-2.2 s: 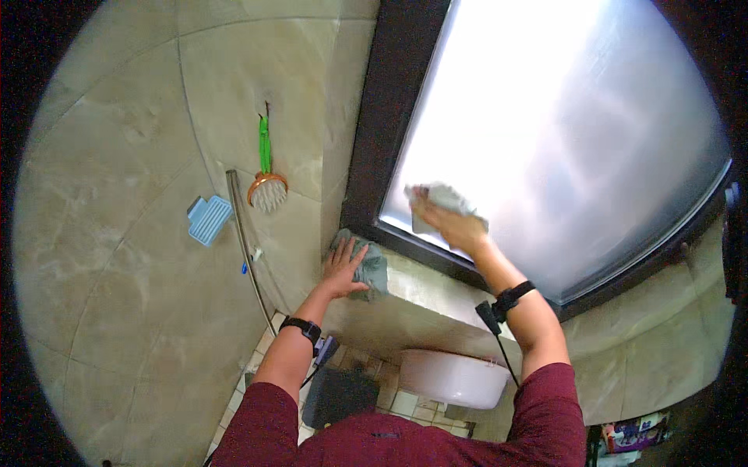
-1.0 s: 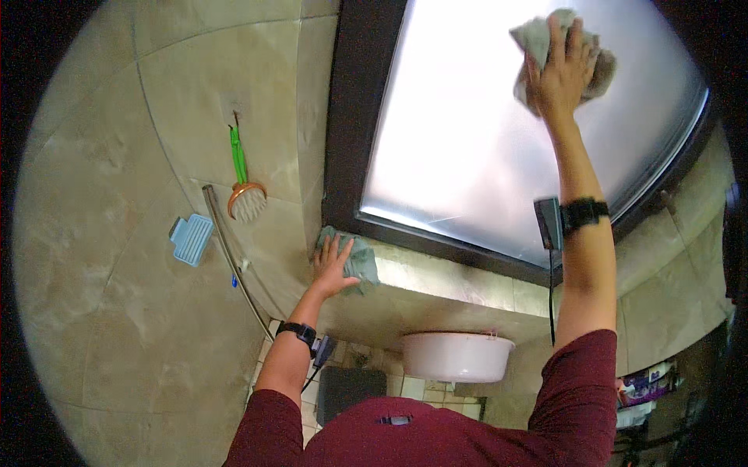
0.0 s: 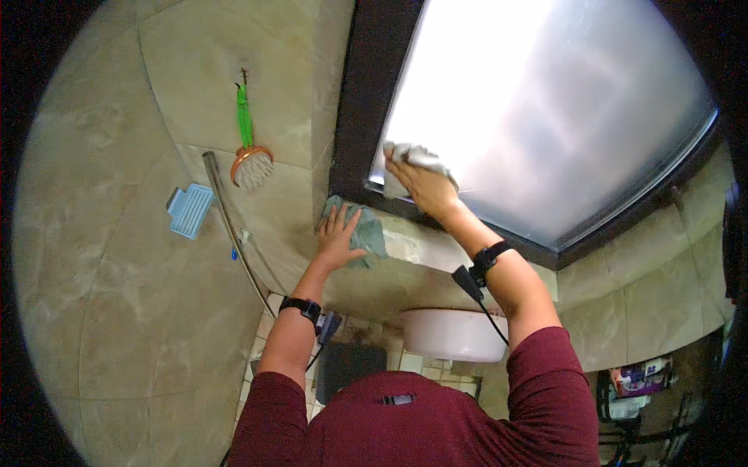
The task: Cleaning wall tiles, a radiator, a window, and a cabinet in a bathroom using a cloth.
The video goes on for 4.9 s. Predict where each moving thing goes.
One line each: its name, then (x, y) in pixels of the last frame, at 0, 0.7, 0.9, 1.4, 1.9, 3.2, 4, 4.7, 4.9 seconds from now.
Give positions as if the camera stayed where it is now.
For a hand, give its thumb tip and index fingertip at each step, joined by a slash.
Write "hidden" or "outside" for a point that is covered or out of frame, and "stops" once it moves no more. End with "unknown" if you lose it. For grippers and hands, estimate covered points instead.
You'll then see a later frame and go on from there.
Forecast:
light gray cloth: (416, 167) (412, 156) (413, 171) (413, 162) (417, 162) (473, 78) (340, 112) (598, 204) (610, 169)
green cloth: (355, 230) (351, 232) (350, 233) (352, 231) (349, 232) hidden (339, 233) stops
right hand: (406, 182)/(383, 158) (405, 171)/(389, 144) (416, 181)/(391, 160) (408, 175)/(385, 151) (412, 187)/(390, 155) (482, 74)/(476, 41) (346, 132)/(325, 101) (580, 201)/(593, 194) (610, 149)/(624, 168)

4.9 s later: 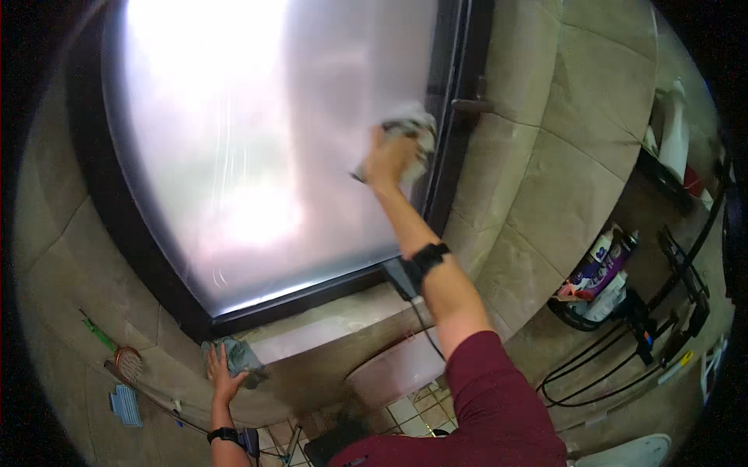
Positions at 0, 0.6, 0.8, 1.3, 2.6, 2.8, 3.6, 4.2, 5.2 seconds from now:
light gray cloth: (403, 142) (416, 180) (432, 265) (306, 330) (555, 198) (551, 208) (463, 309) (396, 302) (310, 328)
green cloth: (236, 361) (236, 353) (236, 355) (233, 356) (228, 358) (228, 358) (292, 341) (261, 358) outside
right hand: (388, 127)/(419, 127) (400, 192)/(397, 169) (435, 259)/(436, 244) (297, 347)/(291, 330) (546, 210)/(554, 183) (546, 218)/(544, 195) (475, 318)/(461, 305) (409, 307)/(394, 295) (314, 330)/(292, 322)

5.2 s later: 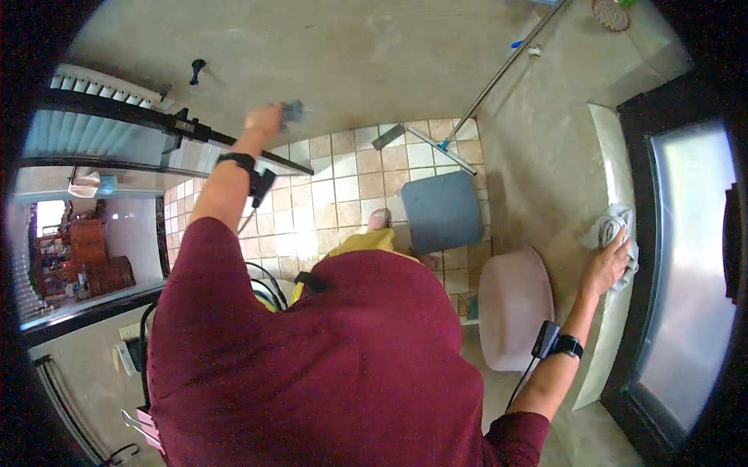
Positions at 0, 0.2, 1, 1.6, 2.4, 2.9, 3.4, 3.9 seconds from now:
light gray cloth: (612, 243) (617, 247) (478, 200) (435, 236) (449, 232) (414, 182) (477, 225) (438, 203)
green cloth: (289, 113) (239, 97) (323, 179) (364, 213) (383, 226) (367, 231) (363, 226) (296, 149)
left hand: (278, 122)/(281, 110) (227, 107)/(228, 93) (306, 186)/(315, 171) (346, 223)/(355, 207) (369, 236)/(374, 222) (353, 245)/(358, 229) (352, 241)/(355, 226) (288, 167)/(281, 150)
right hand: (608, 247)/(626, 226) (610, 250)/(628, 230) (477, 200)/(488, 198) (438, 251)/(429, 244) (459, 246)/(445, 234) (425, 182)/(416, 180) (482, 241)/(480, 225) (445, 204)/(441, 189)

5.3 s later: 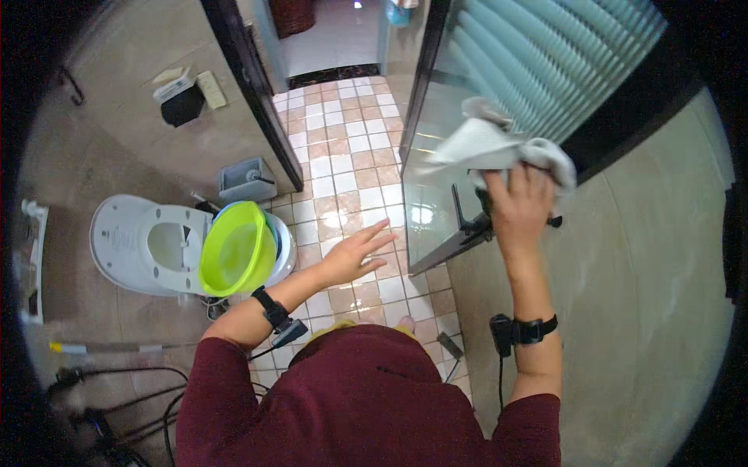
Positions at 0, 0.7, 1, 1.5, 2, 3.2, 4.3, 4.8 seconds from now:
light gray cloth: (508, 152) (370, 131) (337, 105) (312, 35) outside (248, 69) (221, 76) (222, 71)
green cloth: (489, 117) (359, 162) (313, 136) (297, 59) (237, 16) (262, 68) hidden hidden
left hand: (382, 264)/(395, 237) (330, 224)/(330, 202) (275, 160)/(274, 142) (235, 52)/(225, 37) (215, 17)/(189, 17) (235, 3)/outside (241, 14)/(231, 4) (233, 16)/(231, 5)
right hand: (505, 187)/(495, 160) (391, 154)/(388, 120) (332, 115)/(332, 109) (305, 43)/(307, 39) (242, 22)/(243, 1) (255, 64)/(243, 71) (229, 82)/(215, 82) (234, 69)/(223, 74)

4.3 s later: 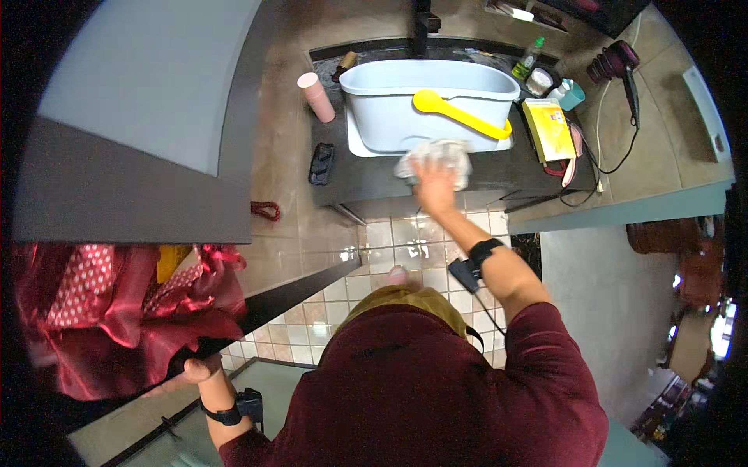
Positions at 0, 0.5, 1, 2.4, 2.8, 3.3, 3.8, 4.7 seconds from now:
light gray cloth: (435, 163) (441, 164) (514, 167) (515, 166) (482, 171) (422, 190) (557, 143) (646, 226)
green cloth: hidden hidden hidden hidden hidden hidden (540, 179) (627, 220)
left hand: (199, 360)/(134, 367) (171, 350)/(126, 369) (126, 353)/(96, 388) (149, 353)/(118, 375) (156, 352)/(125, 372) (169, 353)/(133, 373) (363, 211)/(342, 191) (546, 150)/(576, 127)
right hand: (420, 184)/(414, 157) (447, 191)/(427, 172) (511, 186)/(504, 163) (512, 194)/(505, 168) (480, 199)/(467, 177) (435, 217)/(408, 209) (564, 170)/(559, 142) (623, 228)/(647, 217)

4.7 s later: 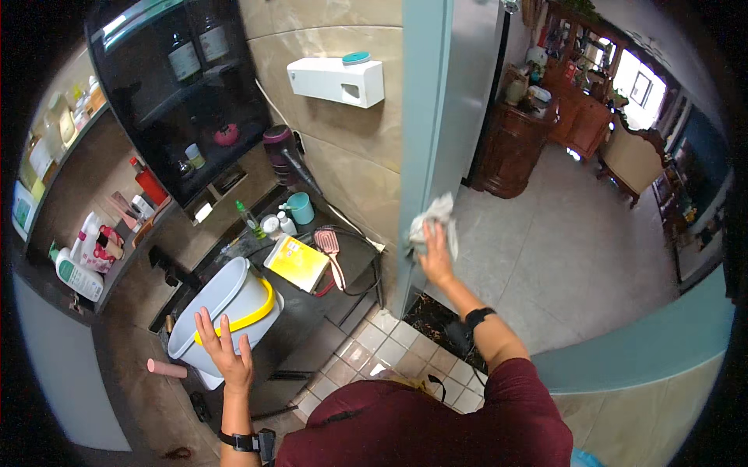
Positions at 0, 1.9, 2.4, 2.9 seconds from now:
light gray cloth: (435, 226) outside outside (466, 121)
green cloth: (413, 249) (395, 16) outside (393, 95)
left hand: (239, 335)/(224, 315) (414, 171)/(421, 135) (475, 39)/outside (455, 127)/(443, 84)
right hand: (420, 255)/(424, 223) outside unknown

